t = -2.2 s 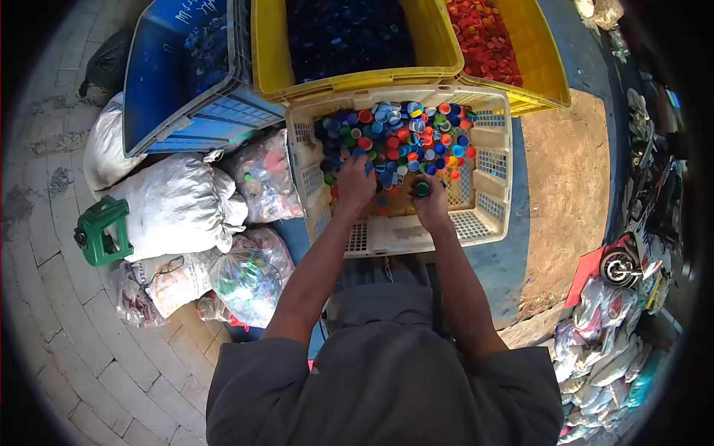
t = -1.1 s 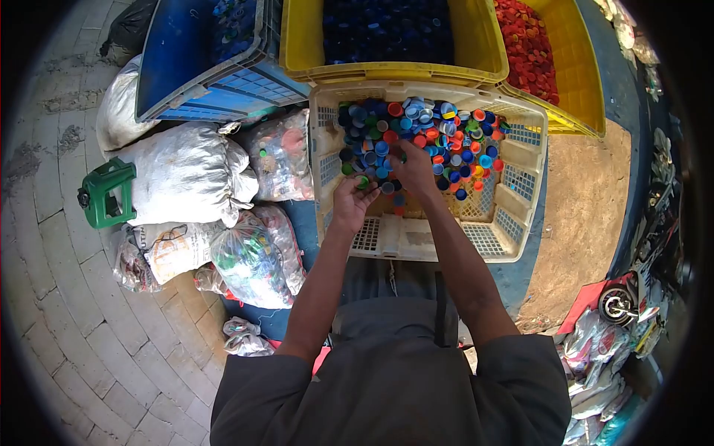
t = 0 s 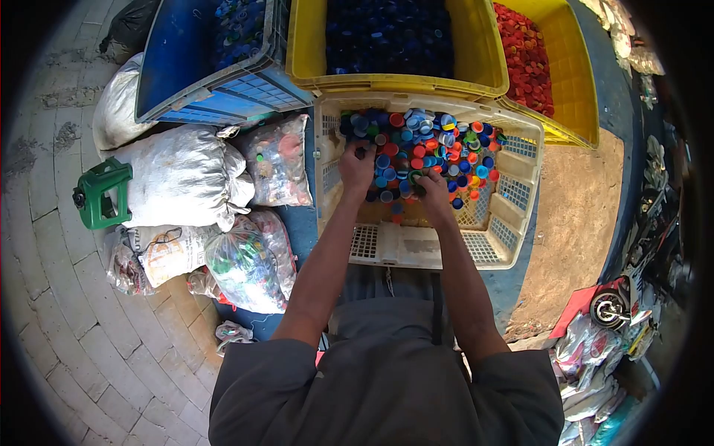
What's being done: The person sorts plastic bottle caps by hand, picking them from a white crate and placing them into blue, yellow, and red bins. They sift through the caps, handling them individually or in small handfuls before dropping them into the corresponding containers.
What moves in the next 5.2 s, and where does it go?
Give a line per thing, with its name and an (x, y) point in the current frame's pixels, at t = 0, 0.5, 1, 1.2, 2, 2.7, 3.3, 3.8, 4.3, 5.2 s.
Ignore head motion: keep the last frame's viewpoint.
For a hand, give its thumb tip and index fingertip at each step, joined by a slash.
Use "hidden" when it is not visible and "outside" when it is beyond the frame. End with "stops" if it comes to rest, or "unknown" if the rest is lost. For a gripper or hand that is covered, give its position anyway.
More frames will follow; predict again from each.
handful of dark green bottle caps: (418, 184) (440, 196) (441, 195) (439, 194) (410, 180) (378, 165) hidden hidden hidden hidden
handful of green bottle caps: (360, 152) (361, 146) (362, 140) (362, 138) (357, 203) (342, 170) hidden hidden hidden hidden
left hand: (375, 147)/(367, 147) (382, 129)/(370, 136) (370, 131)/(364, 137) (365, 139)/(360, 141) (346, 200)/(354, 188) (317, 159)/(336, 149) (287, 158)/(311, 146) (384, 197)/(384, 198) (382, 182)/(379, 181) (395, 157)/(389, 139)
right hand: (417, 177)/(413, 172) (448, 202)/(439, 186) (454, 189)/(441, 184) (450, 177)/(439, 183) (391, 146)/(404, 134) (385, 152)/(372, 142) (436, 140)/(427, 118) (430, 188)/(437, 179) (412, 172)/(423, 163) (419, 177)/(424, 166)

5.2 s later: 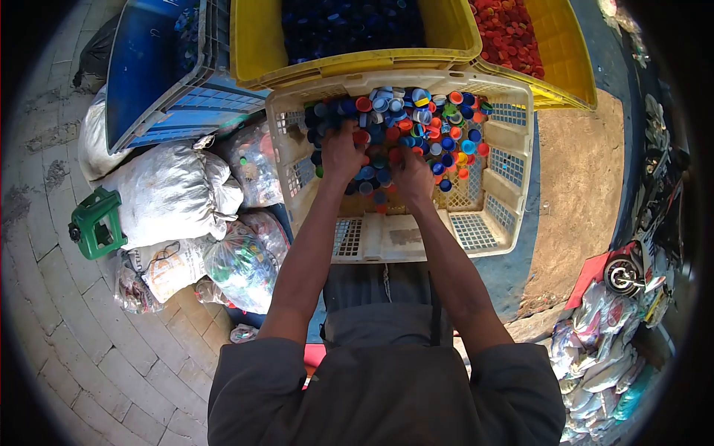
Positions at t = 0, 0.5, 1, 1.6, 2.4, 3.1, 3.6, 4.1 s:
handful of red bottle caps: (359, 138) (355, 170) (330, 198) (340, 196) (346, 138) (367, 157) (365, 156) (345, 156)
handful of red bottle caps: (395, 156) (412, 162) (394, 137) (398, 137) (418, 183) stops
left hand: (365, 144)/(356, 125) (368, 172)/(356, 163) (326, 182)/(333, 184) (339, 176)/(341, 176) (345, 140)/(338, 134) (376, 160)/(367, 150) (369, 157)/(366, 147) (341, 143)/(344, 142)
right hand: (395, 162)/(400, 149) (400, 168)/(408, 162) (388, 145)/(397, 135) (391, 148)/(400, 136) (425, 187)/(418, 174) (424, 184)/(419, 174) (425, 184)/(423, 175) (419, 174)/(414, 172)

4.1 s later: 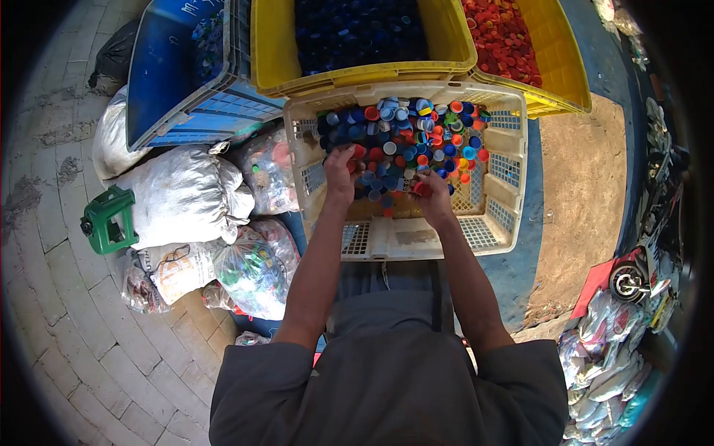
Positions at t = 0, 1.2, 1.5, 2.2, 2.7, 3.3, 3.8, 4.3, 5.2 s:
handful of red bottle caps: (355, 159) (347, 189) (357, 179) (371, 115) (359, 147) (339, 181) (338, 178) (373, 159) hidden
handful of red bottle caps: (422, 188) (399, 165) (419, 176) (429, 189) (424, 181) (370, 143) (381, 154) (417, 157) hidden
left hand: (351, 148)/(354, 147) (340, 176)/(348, 170) (350, 163)/(359, 162) (382, 120)/(368, 109) (360, 128)/(362, 129) (333, 164)/(338, 161) (339, 164)/(335, 160) (361, 134)/(378, 133) (487, 3)/(514, 48)
right hand: (422, 176)/(418, 175) (396, 154)/(393, 155) (427, 166)/(413, 158) (441, 178)/(428, 175) (429, 167)/(421, 166) (371, 147)/(378, 137) (379, 144)/(374, 141) (437, 156)/(416, 132) (581, 107)/(556, 84)

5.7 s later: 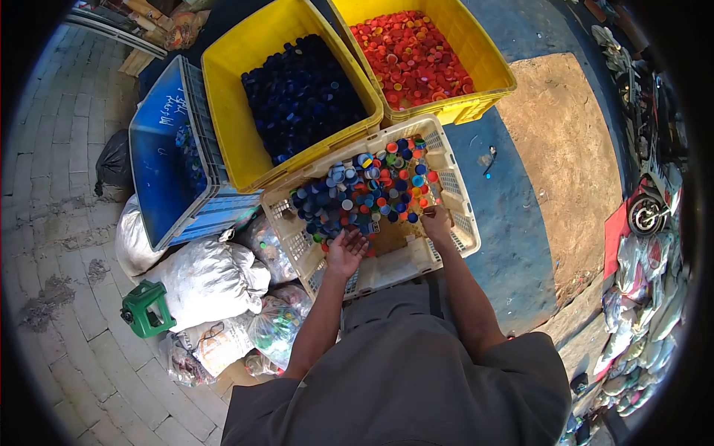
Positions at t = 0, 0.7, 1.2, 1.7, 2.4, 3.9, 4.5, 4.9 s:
handful of light blue bottle caps: hidden hidden hidden (392, 206) (406, 228) (355, 169) (393, 221) (399, 224)
handful of light blue bottle caps: hidden hidden hidden hidden hidden (337, 267) (335, 205) (337, 196)
left hand: (342, 230)/(356, 231) (328, 241)/(338, 240) (340, 248)/(347, 249) (347, 230)/(346, 230) (354, 212)/(341, 218) (328, 251)/(331, 256) (344, 200)/(333, 202) (346, 192)/(340, 204)
right hand: (423, 216)/(426, 211) (373, 211)/(367, 198) (371, 205)/(366, 195) (387, 210)/(389, 201) (400, 219)/(401, 220) (342, 177)/(356, 172) (392, 216)/(387, 210) (397, 220)/(393, 216)

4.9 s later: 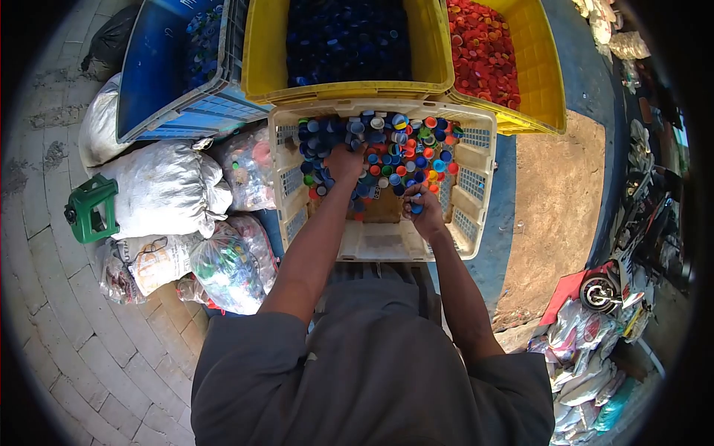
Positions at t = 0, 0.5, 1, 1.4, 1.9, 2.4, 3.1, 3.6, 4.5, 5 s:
handful of light blue bottle caps: (415, 204) (393, 152) (355, 128) (373, 131) (396, 172) (398, 172) (354, 174) (358, 183) hidden hidden
handful of light blue bottle caps: (355, 145) (330, 167) (314, 199) (322, 191) (345, 142) (341, 159) (311, 191) (310, 195) hidden hidden
left hand: (367, 145)/(353, 155) (333, 163)/(335, 163) (304, 182)/(314, 184) (315, 170)/(323, 171) (353, 145)/(343, 138) (340, 148)/(343, 147) (303, 181)/(316, 168) (301, 187)/(308, 178) (123, 156)/(159, 124) (314, 194)/(324, 193)
right hand: (415, 199)/(412, 192) (381, 154)/(385, 157) (354, 138)/(361, 121) (372, 133)/(375, 128) (407, 172)/(391, 154) (414, 172)/(397, 151) (367, 166)/(351, 149) (367, 176)/(355, 164) (232, 49)/(231, 53) (354, 178)/(350, 173)

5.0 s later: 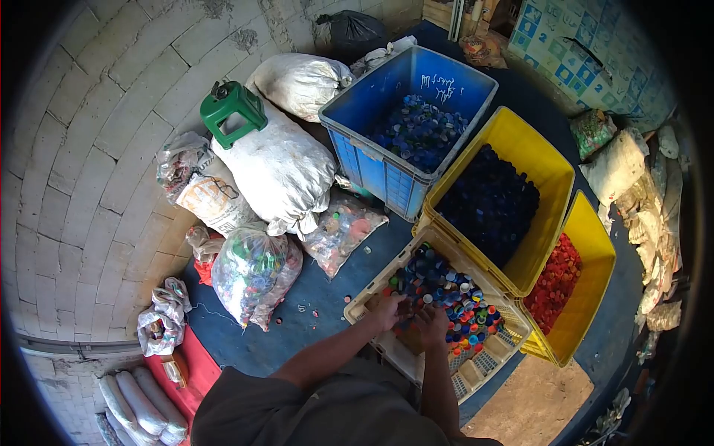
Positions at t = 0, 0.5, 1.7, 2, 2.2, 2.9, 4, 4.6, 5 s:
handful of orange bottle caps: hidden hidden hidden hidden hidden (397, 305) hidden (415, 334) (431, 319)
left hand: (403, 294)/(409, 299) (406, 297)/(403, 296) (419, 296)/(412, 290) (423, 291)/(415, 290) (423, 290)/(416, 289) (402, 295)/(404, 299) (406, 334)/(401, 325) (418, 334)/(412, 333) (435, 312)/(436, 308)
right hand: (434, 306)/(431, 301) (441, 316)/(442, 310) (439, 333)/(442, 328) (435, 337)/(438, 333) (437, 339)/(440, 335) (448, 323)/(459, 321) (466, 362)/(465, 357) (466, 360)/(464, 355) (453, 354)/(461, 359)

